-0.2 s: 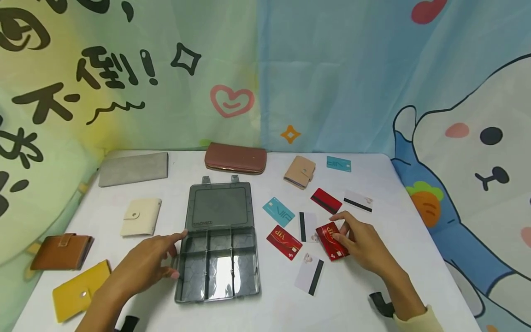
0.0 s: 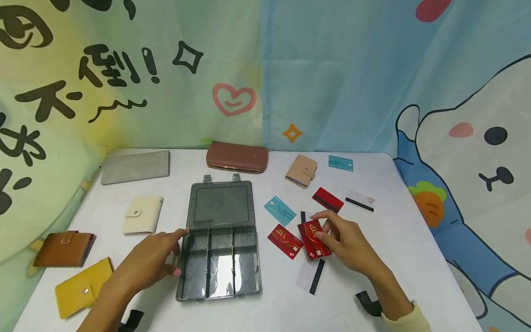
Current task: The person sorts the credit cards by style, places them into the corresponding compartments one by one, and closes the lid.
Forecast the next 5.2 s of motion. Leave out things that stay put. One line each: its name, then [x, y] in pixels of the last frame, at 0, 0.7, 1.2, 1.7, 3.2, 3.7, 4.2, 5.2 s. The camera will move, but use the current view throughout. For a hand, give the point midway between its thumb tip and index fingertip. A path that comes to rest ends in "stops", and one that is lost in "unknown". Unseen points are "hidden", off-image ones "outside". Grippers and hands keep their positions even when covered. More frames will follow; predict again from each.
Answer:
red VIP card: [314, 240] [252, 262] [249, 272] stops
teal VIP card: [280, 211] [280, 211] [280, 211] [280, 211] [273, 214] [271, 221] [272, 217] [245, 233]
right hand: [318, 226] [259, 245] [260, 245] [275, 215] [281, 200] [281, 207] [280, 209] [255, 216]

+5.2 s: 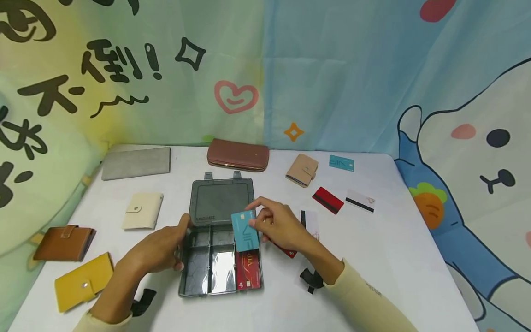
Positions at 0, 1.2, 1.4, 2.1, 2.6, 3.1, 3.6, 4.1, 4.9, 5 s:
teal VIP card: [245, 231] [222, 272] stops
red VIP card: [285, 245] [283, 240] [283, 240] [281, 236] [259, 246] [248, 269] stops
white card with black stripe: [309, 223] [309, 223] [309, 223] [309, 223] [309, 223] [309, 223] [309, 223] [309, 229] [266, 237] [251, 243]
right hand: [255, 214] [286, 230] [288, 232] [283, 220] [266, 230] [260, 250] [298, 220] [314, 223] [272, 217] [258, 224]

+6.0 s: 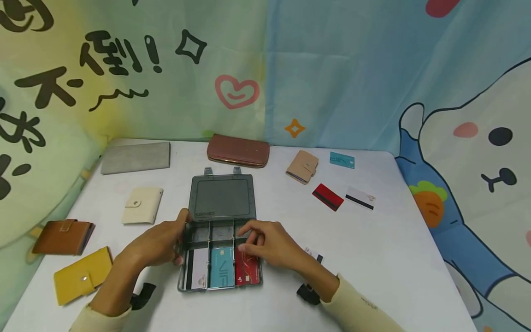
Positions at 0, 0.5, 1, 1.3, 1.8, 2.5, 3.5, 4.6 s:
red card with black stripe: [328, 197] [328, 197] [328, 197] [326, 198] [313, 209] [269, 229] [247, 266] [247, 266]
right hand: [247, 239] [293, 204] [325, 186] [327, 192] [317, 199] [275, 215] [265, 236] [332, 162]

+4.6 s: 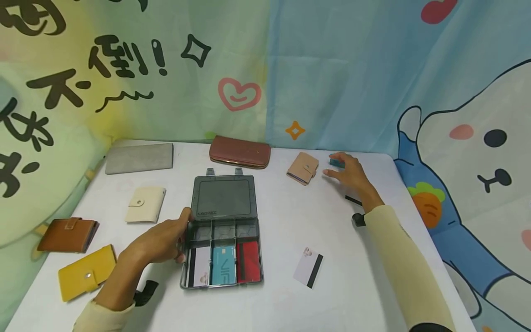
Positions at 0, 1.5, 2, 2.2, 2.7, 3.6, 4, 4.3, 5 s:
teal VIP card: [339, 162] [316, 186] [265, 227] [241, 246] [225, 262] stops
white card with black stripe: [309, 267] [309, 267] [309, 267] [309, 267] [309, 267] [309, 267] [307, 266] [304, 261] [234, 254]
right hand: [332, 164] [319, 174] [274, 209] [252, 226] [243, 243] [300, 261] [309, 267] [303, 252] [242, 234]

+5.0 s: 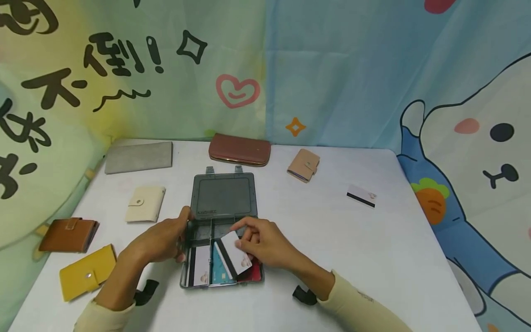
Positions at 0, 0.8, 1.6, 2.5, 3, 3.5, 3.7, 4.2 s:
white card with black stripe: [233, 255] [199, 266] [199, 266] [199, 266] [199, 266] hidden hidden hidden
white card with black stripe: [362, 196] [362, 196] [358, 194] [305, 235] [235, 259] [198, 265] stops
right hand: [241, 234] [266, 214] [355, 191] [305, 215] [246, 239] [217, 244] [219, 246] [217, 242]

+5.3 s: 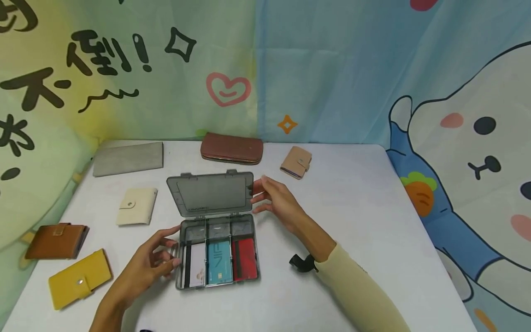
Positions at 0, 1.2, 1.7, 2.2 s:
gray plastic compartment box with lid: [216, 231] [219, 243] [221, 241] [234, 232]
left hand: [190, 242] [205, 252] [212, 251] [223, 241]
right hand: [263, 182] [237, 255] [238, 252] [256, 237]

